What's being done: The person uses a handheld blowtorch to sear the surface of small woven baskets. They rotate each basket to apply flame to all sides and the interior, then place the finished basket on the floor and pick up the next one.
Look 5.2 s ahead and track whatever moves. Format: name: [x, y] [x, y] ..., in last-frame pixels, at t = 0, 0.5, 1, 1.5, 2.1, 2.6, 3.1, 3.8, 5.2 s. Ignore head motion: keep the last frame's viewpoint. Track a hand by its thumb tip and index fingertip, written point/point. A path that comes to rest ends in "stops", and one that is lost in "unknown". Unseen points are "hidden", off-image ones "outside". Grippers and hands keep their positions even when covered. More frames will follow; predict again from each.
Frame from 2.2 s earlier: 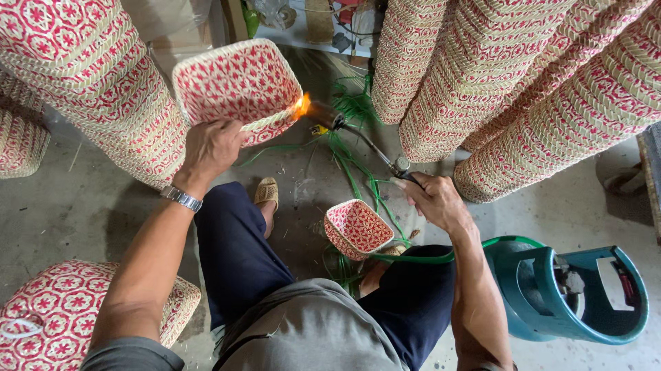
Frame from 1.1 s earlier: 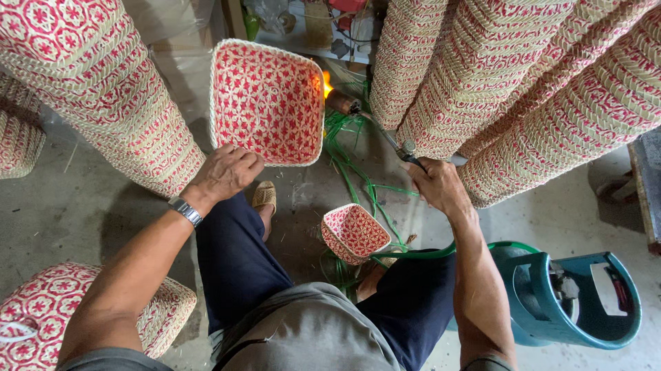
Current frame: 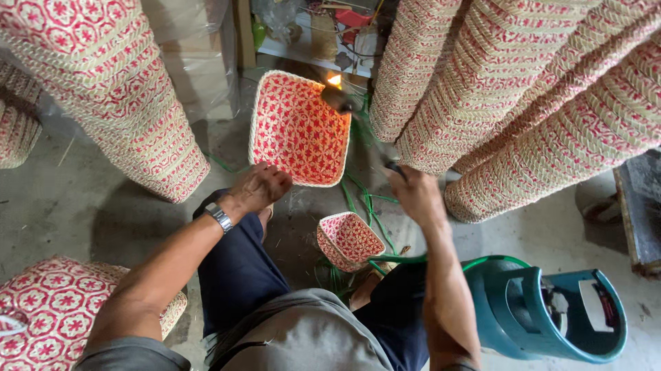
red and cream woven basket: [301, 129] [309, 136] [334, 192] [331, 226] [313, 174] [291, 150] [277, 134] [243, 118] [285, 139]
handheld gas blowtorch: [367, 132] [404, 136] [411, 132] [379, 137] [324, 190] [322, 185] [326, 182] [325, 197] [352, 163]
left hand: [279, 187]/[282, 184] [310, 204]/[308, 187] [316, 206]/[299, 173] [291, 220]/[291, 214] [279, 198]/[277, 189] [272, 191]/[273, 182] [265, 182]/[259, 168] [245, 170]/[235, 159] [275, 182]/[273, 177]
right hand: [388, 174]/[393, 177] [376, 180]/[379, 192] [384, 182]/[388, 193] [372, 188]/[383, 197] [343, 225]/[347, 220] [343, 212]/[350, 211] [343, 213]/[352, 210] [351, 227]/[357, 221] [368, 203]/[374, 202]

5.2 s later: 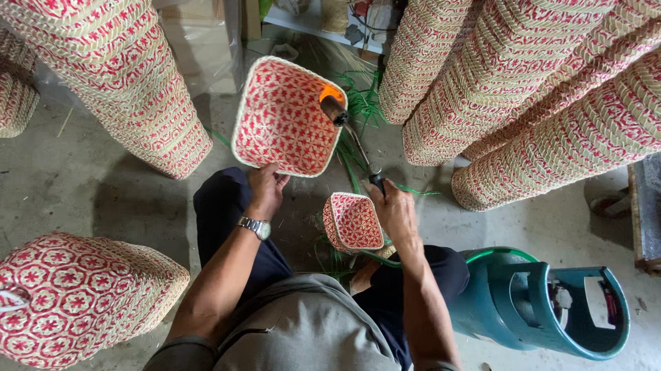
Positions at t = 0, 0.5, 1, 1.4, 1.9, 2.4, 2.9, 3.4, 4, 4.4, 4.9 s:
red and cream woven basket: [288, 116] [311, 121] [311, 122] [282, 97] [275, 108] [287, 126] [312, 131] [308, 131] [284, 119] [273, 115] [280, 120]
handheld gas blowtorch: [356, 144] [340, 145] [351, 153] [375, 164] [373, 167] [373, 154] [348, 144] [353, 151] [386, 166] stops
left hand: [277, 161]/[276, 157] [290, 162]/[289, 156] [286, 159]/[286, 155] [252, 127]/[253, 124] [236, 105]/[238, 109] [250, 109]/[244, 125] [274, 116]/[270, 130] [276, 116]/[263, 125] [251, 89]/[245, 87] [262, 81]/[266, 67] [274, 97]/[279, 81]
right hand: [371, 187]/[378, 186] [355, 182]/[360, 179] [370, 197]/[373, 190] [391, 211]/[392, 222] [390, 208]/[390, 225] [387, 198]/[385, 210] [363, 190]/[365, 190] [372, 197]/[371, 193] [410, 209]/[407, 226] [405, 204]/[402, 220] [403, 208]/[401, 226]

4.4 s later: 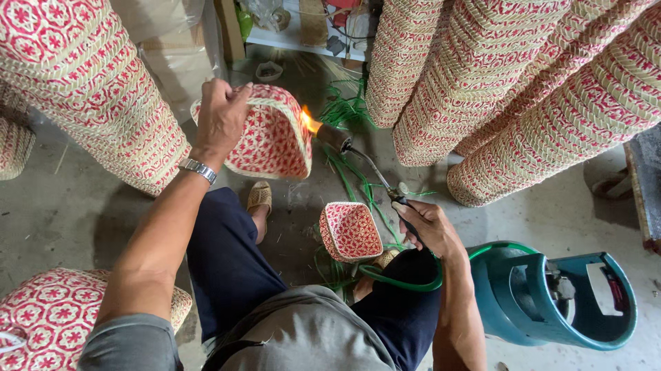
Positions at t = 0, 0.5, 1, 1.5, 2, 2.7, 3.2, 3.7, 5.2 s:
red and cream woven basket: [260, 132] [269, 136] [282, 130] [268, 146] [249, 134] [240, 121] [236, 103] [239, 101] [254, 127]
handheld gas blowtorch: [373, 168] [372, 171] [361, 179] [375, 154] [376, 149] [371, 148] [374, 164] [342, 178] [361, 144]
left hand: [246, 101]/[249, 86] [261, 115]/[264, 98] [268, 138]/[272, 122] [233, 135]/[236, 137] [189, 128]/[198, 128] [185, 135]/[203, 126] [190, 129]/[208, 116] [196, 133]/[209, 118] [219, 114]/[218, 122]
right hand: [399, 208]/[398, 224] [397, 212]/[398, 229] [387, 210]/[389, 224] [409, 185]/[413, 205] [415, 185]/[417, 207] [407, 186]/[409, 209] [401, 202]/[400, 219] [377, 214]/[378, 228] [400, 180]/[402, 200]

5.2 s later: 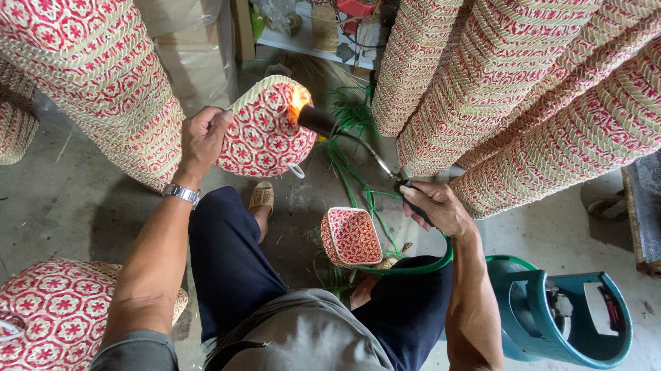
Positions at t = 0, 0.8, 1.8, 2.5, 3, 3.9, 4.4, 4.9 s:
red and cream woven basket: [263, 128] [274, 129] [261, 118] [256, 106] [242, 94] [265, 105] [259, 103] [249, 106]
handheld gas blowtorch: [370, 153] [365, 151] [361, 177] [380, 142] [368, 182] [343, 162] [370, 162] [384, 142]
left hand: [229, 114]/[227, 121] [248, 124]/[247, 137] [224, 125]/[229, 119] [196, 107]/[208, 110] [184, 116]/[194, 104] [222, 108]/[228, 105] [206, 107]/[213, 105] [181, 112]/[190, 111]
right hand: [406, 191]/[407, 210] [396, 189]/[393, 197] [393, 213]/[395, 226] [417, 182]/[417, 201] [400, 209]/[402, 227] [383, 194]/[380, 198] [407, 196]/[407, 208] [414, 172]/[414, 191]

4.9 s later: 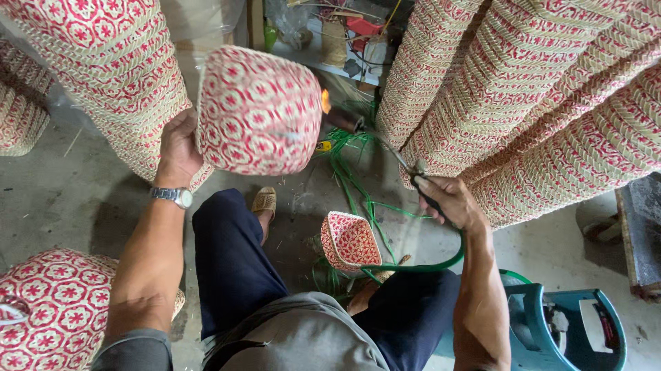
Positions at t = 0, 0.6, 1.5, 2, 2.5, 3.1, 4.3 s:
red and cream woven basket: [259, 111] [276, 108] outside [46, 296] [76, 297] [74, 296] [55, 308]
handheld gas blowtorch: [390, 151] [350, 171] [378, 164] [380, 166] [377, 168] [383, 168] [379, 186]
left hand: [194, 112]/[203, 112] [244, 118]/[251, 122] outside outside outside [85, 311]/outside [241, 242]/[239, 221]
right hand: [419, 182]/[418, 200] [390, 208]/[389, 217] [398, 195]/[399, 213] [400, 197]/[402, 214] [398, 197]/[401, 216] [401, 199]/[403, 217] [386, 227]/[384, 232]

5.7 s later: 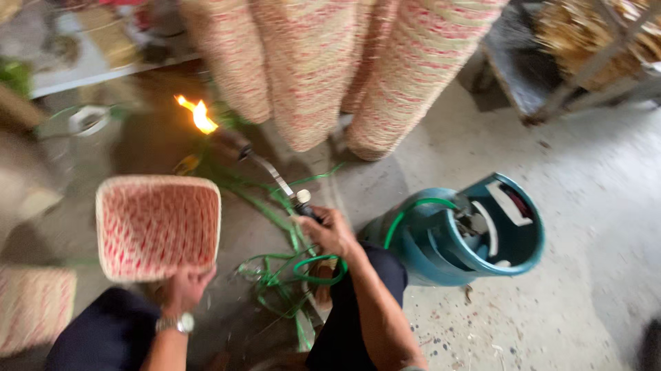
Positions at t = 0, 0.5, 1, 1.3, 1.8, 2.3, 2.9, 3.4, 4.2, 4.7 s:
red and cream woven basket: [159, 228] [63, 184] [32, 198] [49, 201] [77, 211] [104, 221] [138, 213] [133, 225] [165, 211] [157, 206]
handheld gas blowtorch: [273, 175] [243, 214] [235, 197] [241, 192] [247, 193] [248, 183] [245, 168] [252, 176] [239, 192] [247, 205]
left hand: [196, 261]/[196, 259] [147, 223]/[139, 209] [124, 234]/[99, 228] [126, 239]/[102, 231] [109, 248]/[95, 235] [111, 256]/[93, 236] [116, 247]/[108, 242] [105, 250]/[76, 228] [139, 241]/[131, 227] [158, 241]/[157, 231]
right hand: [298, 221]/[301, 225] [290, 243]/[290, 230] [281, 234]/[282, 221] [284, 226]/[292, 219] [291, 225]/[295, 216] [290, 216]/[302, 223] [284, 201]/[301, 210] [289, 203]/[300, 210] [269, 223]/[280, 217] [275, 231]/[286, 225]

